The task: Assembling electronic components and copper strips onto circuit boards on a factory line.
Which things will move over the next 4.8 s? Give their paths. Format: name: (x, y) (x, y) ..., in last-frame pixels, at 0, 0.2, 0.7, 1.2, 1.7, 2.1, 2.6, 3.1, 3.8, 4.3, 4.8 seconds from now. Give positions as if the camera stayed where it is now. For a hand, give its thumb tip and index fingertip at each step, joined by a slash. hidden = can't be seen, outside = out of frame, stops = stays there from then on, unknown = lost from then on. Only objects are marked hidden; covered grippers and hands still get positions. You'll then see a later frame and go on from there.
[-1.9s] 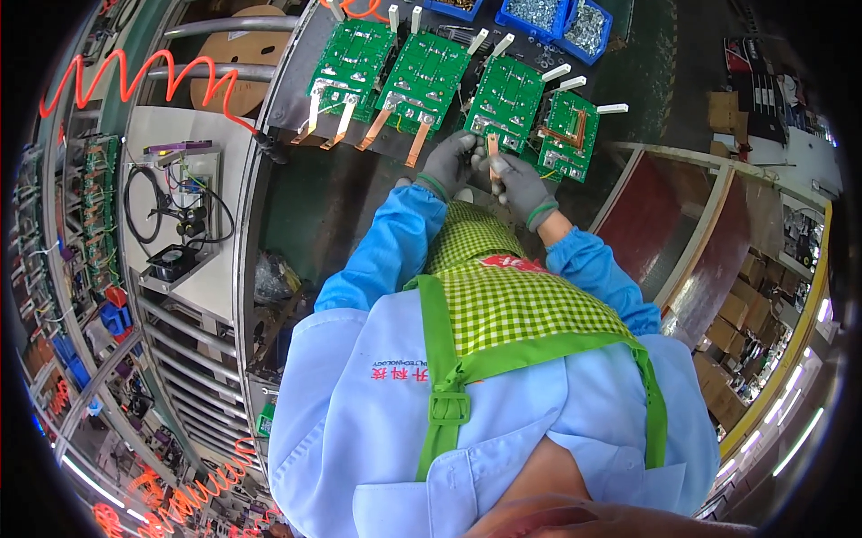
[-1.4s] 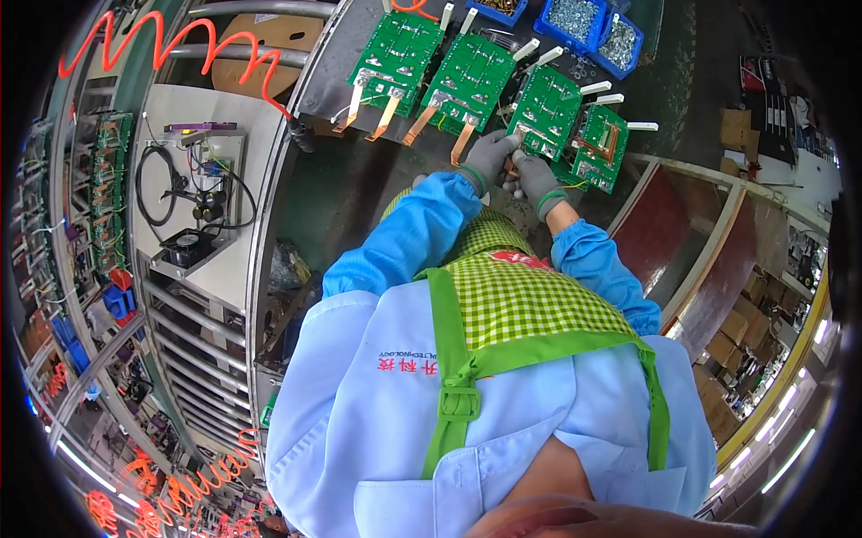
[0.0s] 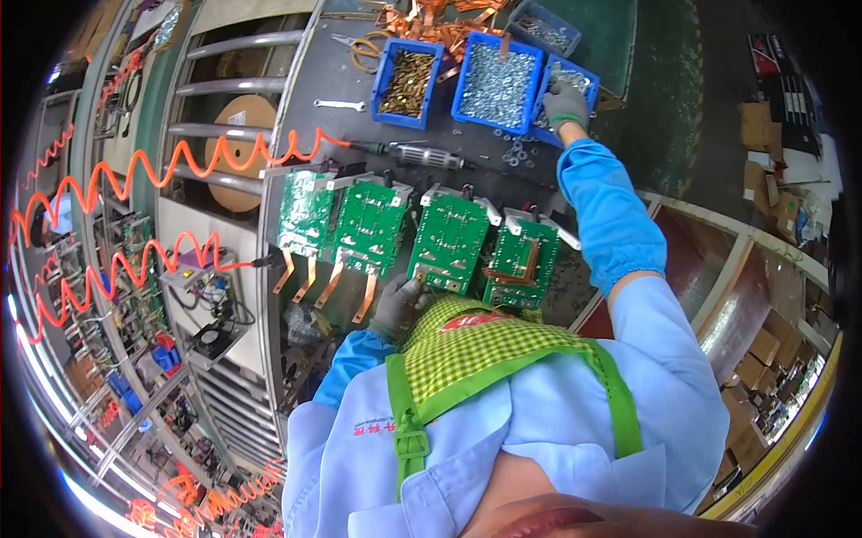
left hand: (413, 280)/(421, 281) (413, 282)/(421, 281) (419, 280)/(428, 278) (417, 277)/(427, 281) (426, 269)/(433, 271) (427, 270)/(435, 270) stops
right hand: (549, 95)/(552, 92) (562, 86)/(566, 86) (510, 93)/(509, 90) (501, 83)/(500, 75) (426, 270)/(426, 260) (425, 265)/(425, 258) (430, 259)/(431, 251) (430, 258)/(430, 249) (437, 262)/(436, 255) stops

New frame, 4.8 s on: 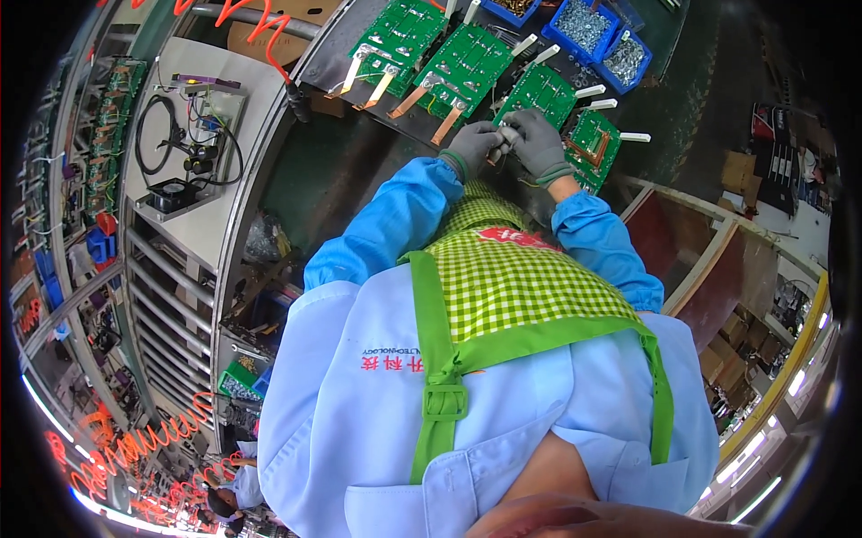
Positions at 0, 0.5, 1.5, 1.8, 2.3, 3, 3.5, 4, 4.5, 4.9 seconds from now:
left hand: (500, 137)/(503, 138) (500, 138)/(503, 139) (500, 138)/(506, 138) (502, 137)/(507, 136) (502, 138)/(506, 138) (503, 138)/(507, 139) (502, 139)/(507, 139) (492, 134)/(500, 133) (446, 180)/(452, 171) (504, 176)/(507, 175)
right hand: (507, 129)/(506, 121) (505, 129)/(509, 121) (507, 131)/(512, 123) (510, 132)/(508, 124) (507, 130)/(512, 124) (509, 130)/(516, 125) (507, 128)/(516, 125) (505, 136)/(514, 131) (581, 170)/(587, 161) (593, 161)/(598, 157)

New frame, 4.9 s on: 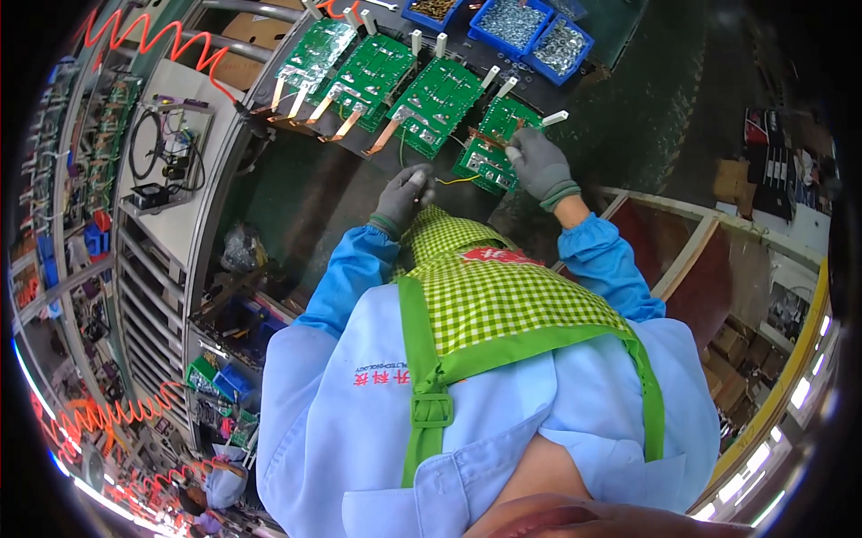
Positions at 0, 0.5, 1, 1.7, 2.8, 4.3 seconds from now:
flat copper strip: (496, 140) (492, 158) (458, 170) (437, 162) (417, 177) (428, 166)
left hand: (422, 173)/(429, 174) (424, 152)/(428, 150) (431, 144)/(438, 144) (442, 148)/(446, 154) (425, 160)/(428, 165) (434, 151)/(438, 159)
right hand: (512, 149)/(519, 145) (489, 171)/(480, 166) (455, 172)/(444, 175) (433, 166)/(432, 181) (504, 65)/(501, 56) (575, 49)/(581, 46)

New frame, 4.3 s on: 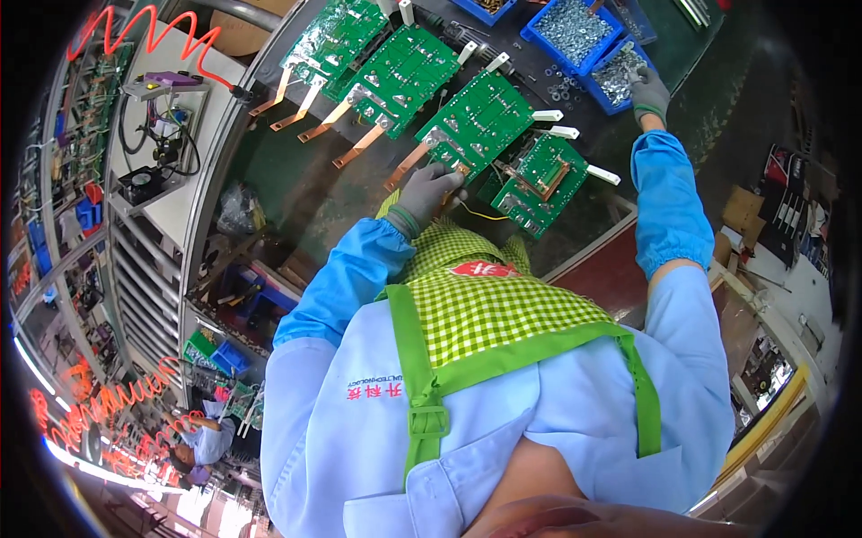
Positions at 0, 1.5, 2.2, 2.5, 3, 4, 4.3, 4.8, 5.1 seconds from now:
right hand: (632, 75)/(638, 72) (581, 50)/(581, 37) (581, 33)/(582, 28) (511, 138)/(508, 123) (469, 165)/(468, 158) (464, 168)/(474, 160) (468, 173)/(467, 162) (466, 165)/(475, 154) (471, 171)/(472, 164)

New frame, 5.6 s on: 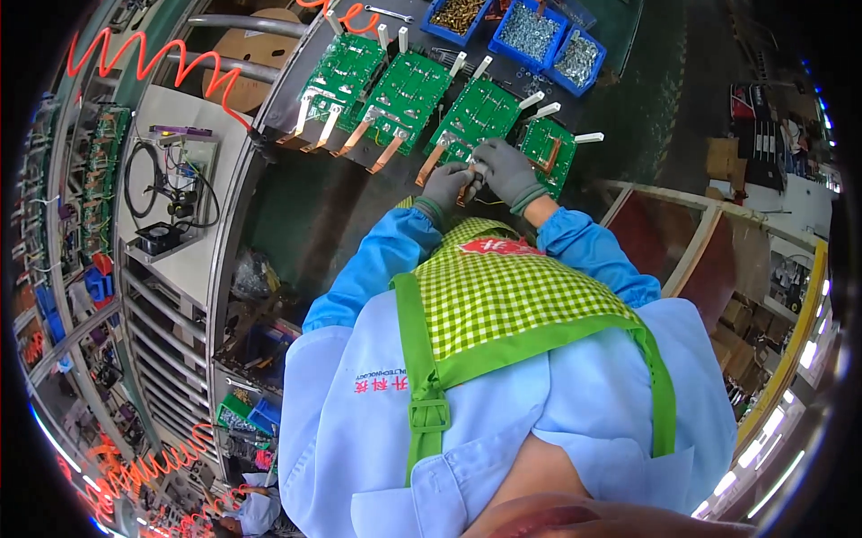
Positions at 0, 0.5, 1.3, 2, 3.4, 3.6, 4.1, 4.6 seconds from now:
left hand: (470, 173)/(476, 175) (471, 174)/(477, 175) (473, 175)/(478, 176) (473, 174)/(477, 176) (474, 174)/(479, 175) (473, 173)/(479, 174) (473, 174)/(479, 175) (468, 209)/(477, 203)
right hand: (479, 164)/(476, 154) (479, 166)/(483, 159) (479, 167)/(483, 160) (482, 165)/(479, 156) (479, 164)/(481, 157) (480, 162)/(483, 155) (476, 171)/(488, 165) (536, 169)/(543, 161)

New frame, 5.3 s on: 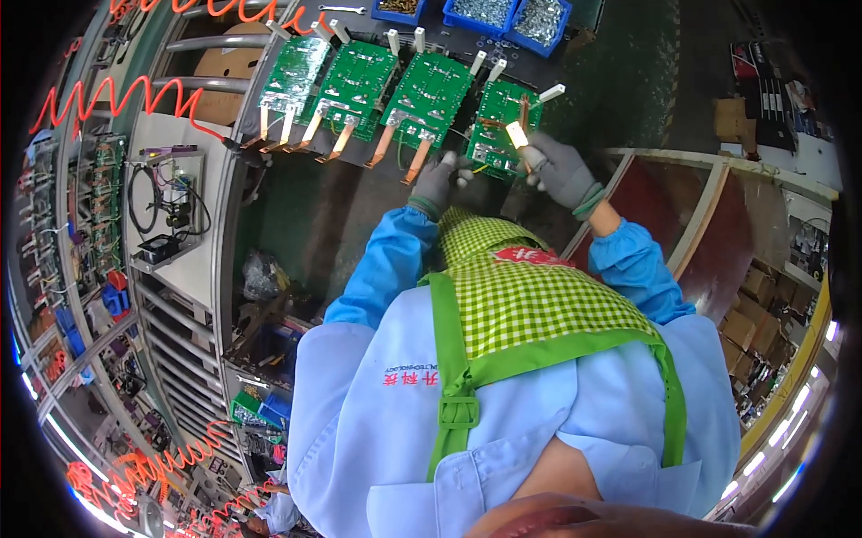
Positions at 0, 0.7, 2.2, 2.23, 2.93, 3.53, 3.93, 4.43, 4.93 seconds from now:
flat copper strip: (523, 151) (490, 178) (472, 177) (474, 178) (471, 180) (474, 176) (474, 171) (471, 179) (476, 180)
left hand: (449, 155)/(460, 156) (471, 162)/(481, 162) (473, 172)/(475, 180) (473, 172)/(475, 181) (469, 175)/(471, 181) (473, 171)/(475, 179) (475, 163)/(479, 169) stops
right hand: (523, 155)/(521, 153) (491, 186)/(481, 194) (535, 29)/(540, 22) (533, 29)/(539, 21) (482, 12)/(479, 15) outside (489, 152)/(488, 142) (480, 152)/(480, 145) (485, 158)/(484, 152)

